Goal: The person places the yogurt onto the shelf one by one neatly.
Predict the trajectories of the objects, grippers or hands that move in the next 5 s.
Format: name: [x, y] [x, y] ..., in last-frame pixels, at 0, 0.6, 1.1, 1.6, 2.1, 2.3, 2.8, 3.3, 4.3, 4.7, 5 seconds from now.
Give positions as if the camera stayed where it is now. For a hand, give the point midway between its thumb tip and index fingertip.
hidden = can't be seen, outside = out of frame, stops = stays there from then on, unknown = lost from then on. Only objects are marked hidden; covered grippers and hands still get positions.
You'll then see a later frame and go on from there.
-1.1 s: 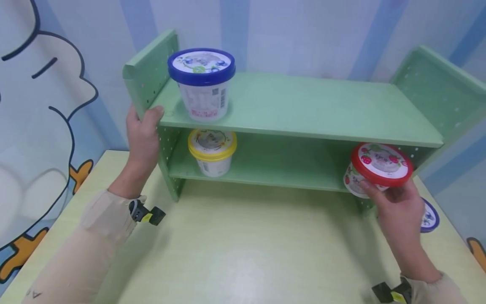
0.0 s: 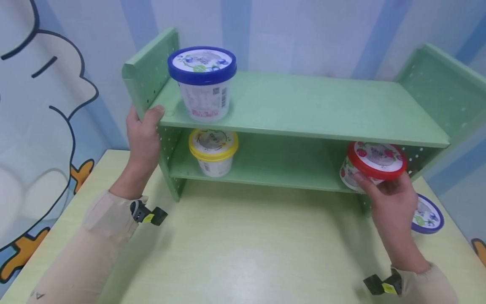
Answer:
right hand: [358, 164] [357, 162] [356, 162] [355, 162] [355, 161] [355, 161] [355, 163] [358, 163] [362, 168] [361, 173] [361, 177]

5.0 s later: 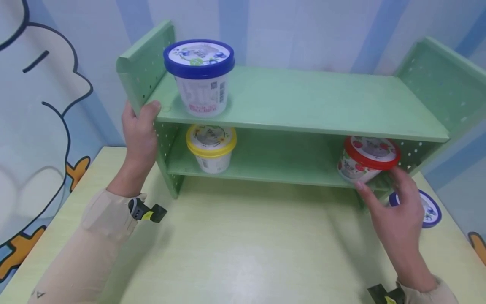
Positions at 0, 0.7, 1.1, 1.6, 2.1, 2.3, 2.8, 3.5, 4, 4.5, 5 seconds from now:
white yogurt cup with blue lid: [426, 211] [426, 211] [426, 211] [426, 211] [426, 211] [426, 211] [426, 211] [426, 211] [426, 211] [426, 211] [411, 207]
right hand: [360, 172] [371, 183] [377, 183] [388, 186] [397, 191] [400, 192] [405, 195] [414, 200] [417, 202] [414, 202] [411, 204]

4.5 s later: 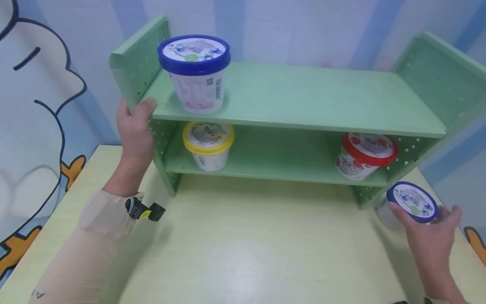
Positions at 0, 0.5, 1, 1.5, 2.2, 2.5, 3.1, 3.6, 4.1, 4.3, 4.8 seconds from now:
white yogurt cup with blue lid: [409, 205] [408, 205] [409, 206] [408, 206] [408, 205] [408, 205] [409, 204] [413, 204] [418, 203] [419, 203] [422, 201]
right hand: [411, 198] [408, 200] [403, 202] [399, 203] [398, 205] unknown

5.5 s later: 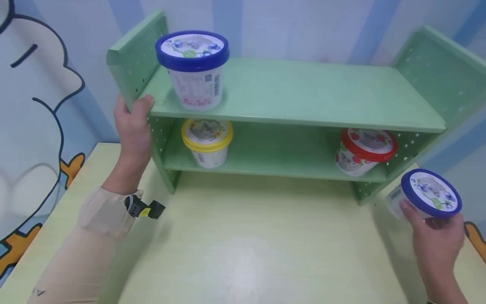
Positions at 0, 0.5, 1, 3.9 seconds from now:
white yogurt cup with blue lid: [424, 197] [427, 196] [429, 197] [425, 186]
right hand: [408, 197] [410, 195] [410, 195] [404, 188]

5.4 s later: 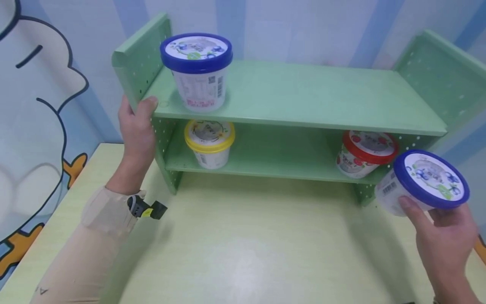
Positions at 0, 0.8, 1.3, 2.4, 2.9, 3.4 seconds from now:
white yogurt cup with blue lid: [422, 184] [427, 179] [422, 176] [425, 169] [423, 163] [427, 159]
right hand: [402, 185] [407, 181] [401, 178] [405, 171] [403, 167] [405, 164]

